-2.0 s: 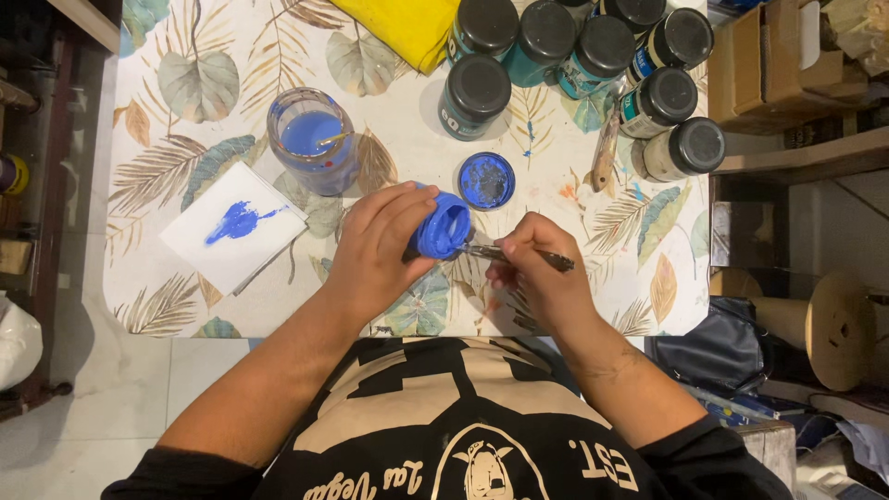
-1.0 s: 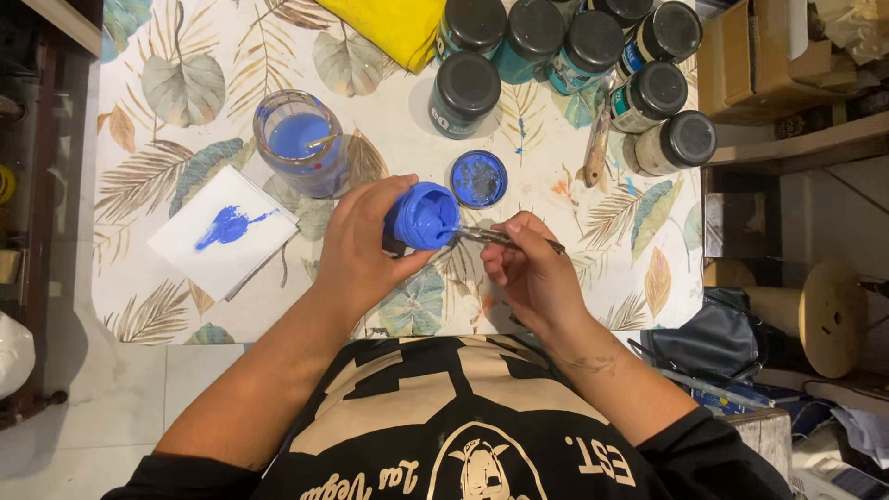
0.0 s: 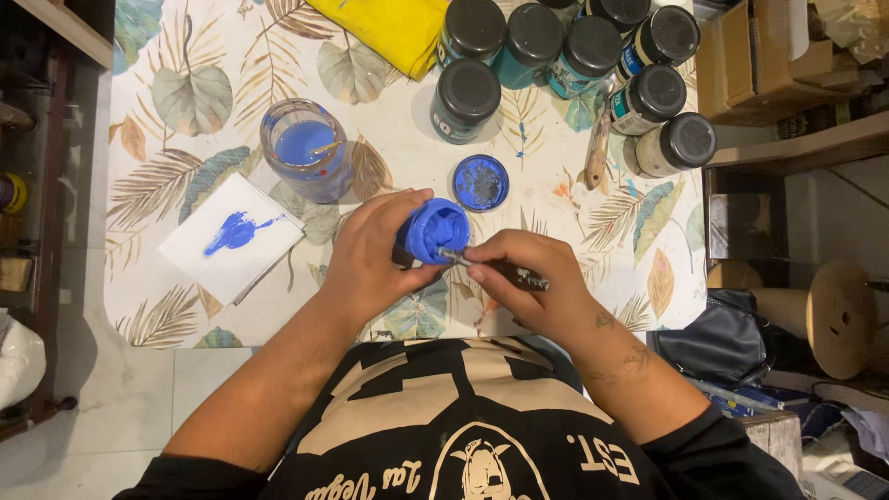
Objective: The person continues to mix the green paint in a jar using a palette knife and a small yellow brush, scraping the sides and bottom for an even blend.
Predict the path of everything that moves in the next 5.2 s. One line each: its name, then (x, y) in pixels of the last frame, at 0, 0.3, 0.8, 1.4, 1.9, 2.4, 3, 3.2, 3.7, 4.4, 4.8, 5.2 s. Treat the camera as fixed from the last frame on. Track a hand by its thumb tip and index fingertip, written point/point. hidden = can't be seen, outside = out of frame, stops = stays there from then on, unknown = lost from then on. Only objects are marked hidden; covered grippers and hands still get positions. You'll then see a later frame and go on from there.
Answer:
open jar of blue paint: (433, 233) (436, 235) (433, 234) (434, 229) (432, 231) (432, 228) (422, 219) (429, 225) (425, 224) (422, 216) (430, 225) (435, 230)
palette knife with dark handle: (489, 267) (493, 259) (488, 252) (501, 239) (504, 251) (506, 238) (501, 238) (500, 256) (500, 237) (517, 257) (494, 250) (491, 261)
left hand: (448, 258)/(424, 200) (451, 262)/(425, 201) (452, 261)/(422, 198) (447, 258)/(418, 194) (448, 261)/(416, 196) (445, 252)/(419, 201) (435, 240)/(407, 194) (439, 242)/(415, 197) (437, 245)/(411, 196) (438, 245)/(400, 182) (440, 253)/(414, 192) (446, 264)/(418, 198)
right hand: (471, 270)/(470, 263) (469, 253)/(468, 253) (463, 246)/(458, 252) (481, 242)/(479, 243) (490, 265)/(488, 266) (483, 249)/(481, 240) (496, 233)/(496, 239) (475, 262)/(481, 255) (503, 217)/(496, 233) (502, 267)/(497, 258) (473, 256)/(481, 255) (464, 262)/(480, 275)

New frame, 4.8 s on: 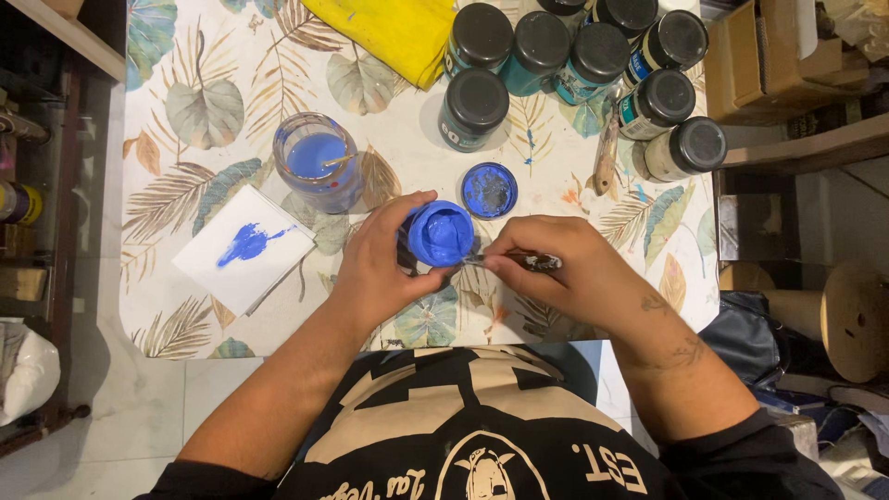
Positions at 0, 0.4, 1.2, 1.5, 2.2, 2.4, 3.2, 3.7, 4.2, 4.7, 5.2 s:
palette knife with dark handle: (504, 260) (502, 271) (512, 259) (511, 273) (519, 279) (511, 272) (518, 265) (512, 258) (515, 264) (514, 253) (507, 259)
left hand: (450, 262)/(423, 202) (456, 273)/(428, 208) (458, 274)/(428, 210) (460, 277)/(426, 208) (462, 278)/(437, 211) (459, 272)/(434, 209) (451, 267)/(441, 218) (449, 255)/(431, 206) (444, 258)/(434, 211) (450, 254)/(430, 208) (448, 254)/(424, 206)
right hand: (484, 266)/(492, 265) (475, 272)/(491, 285) (489, 250)/(507, 263) (492, 278)/(497, 281) (503, 285)/(502, 288) (498, 280)/(501, 283) (505, 256)/(506, 274) (488, 272)/(488, 247) (499, 264)/(493, 261) (495, 250)/(493, 253) (489, 255)/(479, 258)

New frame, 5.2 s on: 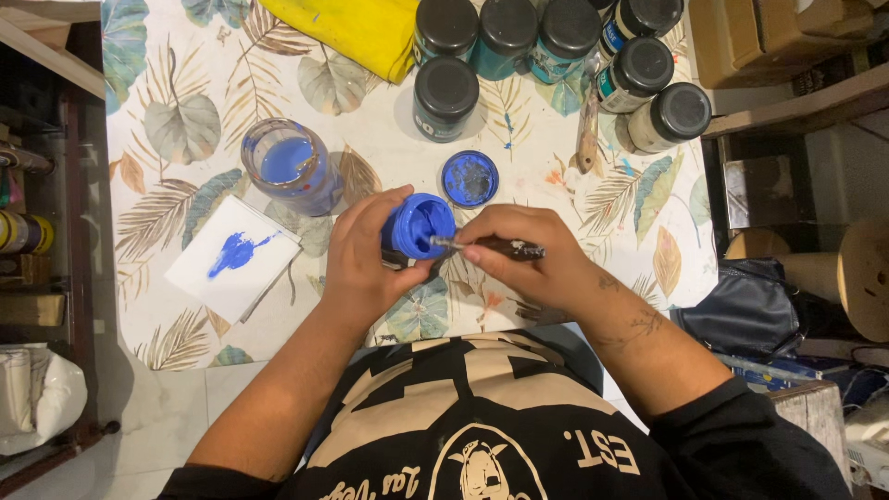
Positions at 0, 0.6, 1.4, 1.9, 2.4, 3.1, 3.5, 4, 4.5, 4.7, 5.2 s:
palette knife with dark handle: (483, 247) (483, 236) (462, 213) (469, 236) (463, 228) (455, 218) (459, 210) (462, 205) (466, 206) (470, 224) (456, 241)
left hand: (433, 248)/(401, 201) (432, 253)/(399, 199) (436, 266)/(400, 195) (439, 266)/(402, 194) (438, 270)/(404, 197) (434, 270)/(399, 193) (436, 272)/(396, 195) (434, 265)/(395, 195) (433, 268)/(395, 196) (434, 268)/(395, 195) (444, 282)/(415, 204)
right hand: (464, 245)/(456, 249) (459, 246)/(458, 236) (443, 220)/(448, 223) (442, 244)/(445, 250) (435, 224)/(431, 234) (434, 243)/(437, 225) (434, 234)/(439, 218) (436, 213)/(440, 206) (439, 208)/(449, 209) (456, 241)/(452, 228) (510, 250)/(481, 247)

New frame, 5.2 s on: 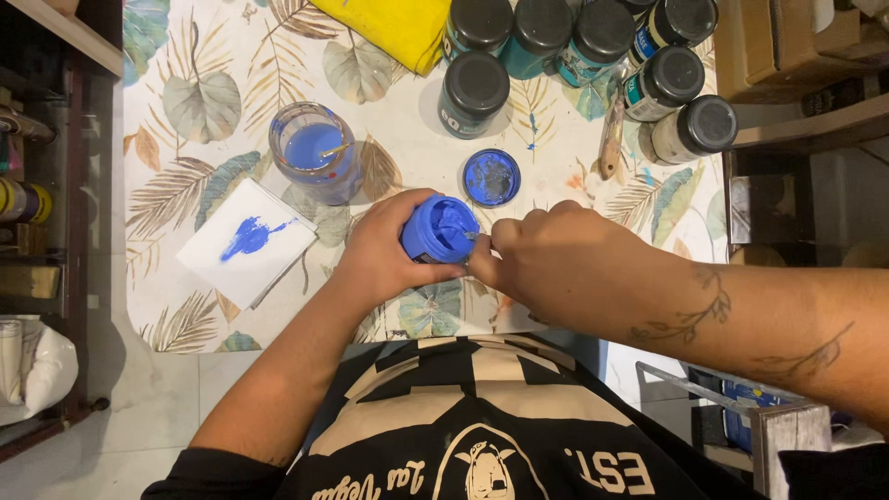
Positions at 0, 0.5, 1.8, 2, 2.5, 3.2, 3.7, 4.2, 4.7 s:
palette knife with dark handle: (478, 237) (488, 214) (485, 258) (482, 220) (483, 213) (483, 231) (476, 243) (440, 213) (460, 220)
left hand: (461, 278)/(435, 197) (457, 280)/(428, 197) (458, 251)/(426, 197) (457, 243)/(416, 187) (459, 248)/(425, 186) (455, 247)/(419, 189) (458, 245)/(421, 190) (457, 254)/(423, 188) (456, 258)/(416, 183)
right hand: (533, 249)/(503, 245) (556, 226)/(499, 211) (503, 264)/(493, 266) (499, 229)/(491, 215) (507, 218)/(512, 212) (515, 229)/(512, 230) (507, 250)/(503, 243) (469, 235)/(476, 221) (520, 219)/(496, 230)

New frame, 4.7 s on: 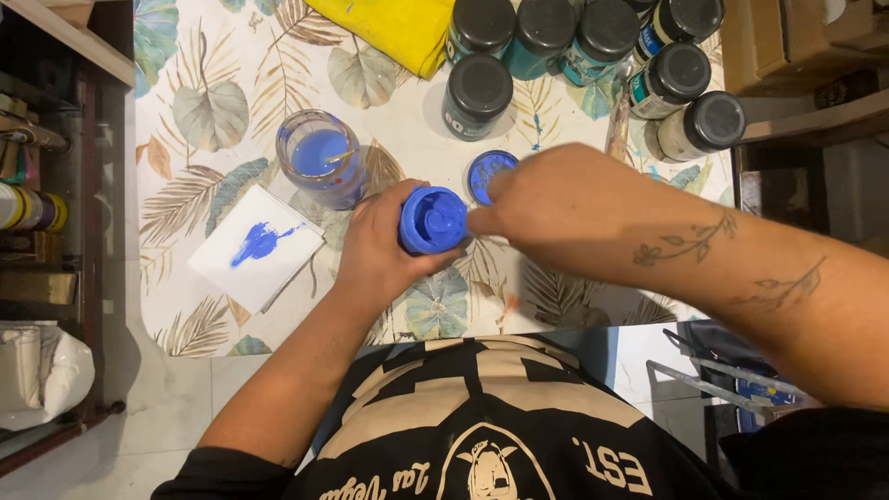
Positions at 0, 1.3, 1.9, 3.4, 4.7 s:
palette knife with dark handle: (465, 222) (481, 231) (479, 217) (489, 233) (488, 250)
left hand: (463, 259)/(422, 186) (453, 242)/(430, 187) (461, 240)/(426, 190) stops
right hand: (526, 220)/(501, 232) (513, 240)/(514, 235) (512, 223)/(503, 210) (520, 252)/(508, 241) (526, 275)/(504, 254)

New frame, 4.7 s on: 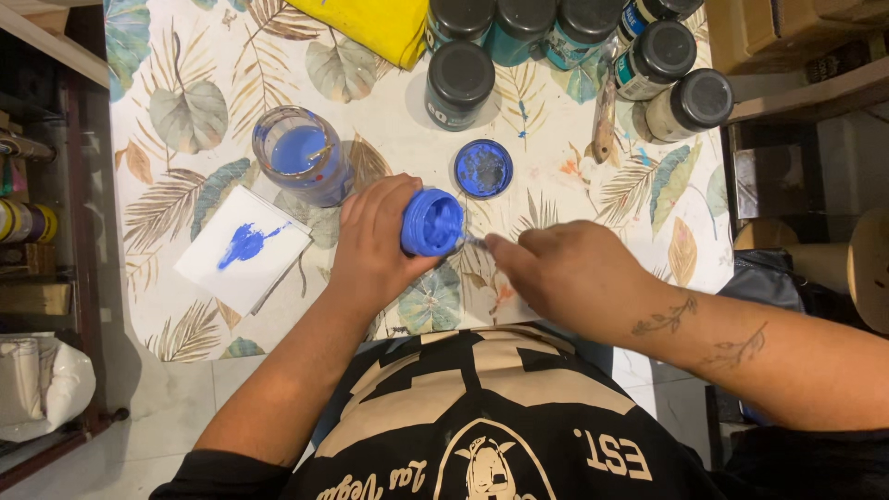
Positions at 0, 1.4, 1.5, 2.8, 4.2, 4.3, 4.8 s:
palette knife with dark handle: (476, 243) (467, 208) (477, 214) (490, 191) (490, 230) (498, 239) (502, 212)
left hand: (450, 237)/(416, 187) (449, 251)/(412, 185) (443, 251)/(413, 185) (444, 266)/(431, 185) (456, 270)/(428, 200) stops
right hand: (516, 266)/(493, 246) (535, 210)/(485, 210) (536, 220)/(511, 216) (479, 199)/(478, 183) (459, 228)/(467, 244) (472, 238)/(482, 254) (476, 204)/(483, 219)

